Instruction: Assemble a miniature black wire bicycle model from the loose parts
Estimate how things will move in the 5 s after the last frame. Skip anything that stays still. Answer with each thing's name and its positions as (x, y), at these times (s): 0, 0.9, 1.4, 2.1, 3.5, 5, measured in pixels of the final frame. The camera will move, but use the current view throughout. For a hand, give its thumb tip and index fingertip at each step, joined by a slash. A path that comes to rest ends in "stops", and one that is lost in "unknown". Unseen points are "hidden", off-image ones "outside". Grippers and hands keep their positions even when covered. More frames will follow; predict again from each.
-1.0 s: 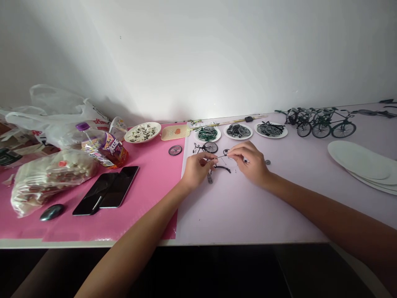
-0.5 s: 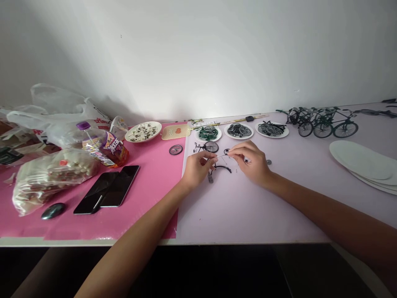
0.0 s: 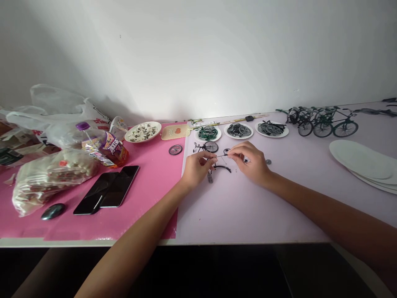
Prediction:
small black screwdriver: (228, 155) (228, 158) (229, 158) (230, 160) stops
right hand: (231, 155)/(228, 157) (227, 161)/(220, 157) (226, 160)/(228, 163) (225, 164)/(226, 163) (226, 162)/(230, 167) (225, 163)/(228, 169)

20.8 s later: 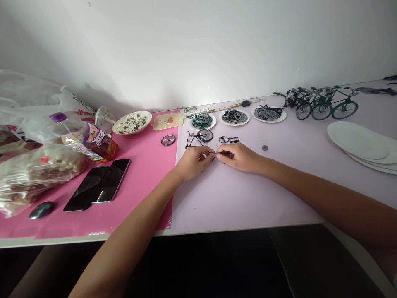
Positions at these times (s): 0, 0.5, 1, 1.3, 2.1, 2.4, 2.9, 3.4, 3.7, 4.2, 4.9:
left hand: (214, 156)/(216, 159) (214, 156)/(215, 159) (214, 156)/(216, 159) (214, 156)/(216, 159) (214, 156)/(216, 159) (214, 156)/(215, 159) (214, 156)/(215, 159) (214, 156)/(215, 160) (214, 156)/(215, 160) (214, 156)/(215, 159) (211, 147)/(213, 155)

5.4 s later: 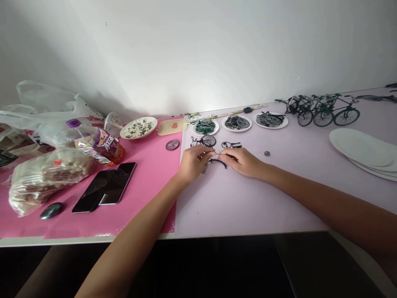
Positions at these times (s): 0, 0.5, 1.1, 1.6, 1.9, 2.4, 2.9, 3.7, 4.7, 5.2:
small black screwdriver: (230, 156) (229, 154) (231, 155) (233, 156) (234, 153) (235, 152) (237, 153) (234, 155) (239, 159) (239, 155)
left hand: (217, 151)/(215, 153) (217, 154)/(217, 154) (218, 156)/(218, 157) (217, 158)/(219, 158) (213, 155)/(218, 154) (209, 152)/(215, 151) (215, 154)/(216, 149) (226, 160)/(224, 161) (226, 155)/(224, 156) (221, 157)/(221, 158)
right hand: (221, 157)/(222, 163) (223, 155)/(218, 156) (222, 157)/(221, 158) (222, 156)/(235, 164) (224, 152)/(232, 162) (219, 159)/(223, 153) (222, 155)/(223, 155) (221, 156)/(221, 159) (230, 166)/(237, 167) (233, 160)/(233, 163)

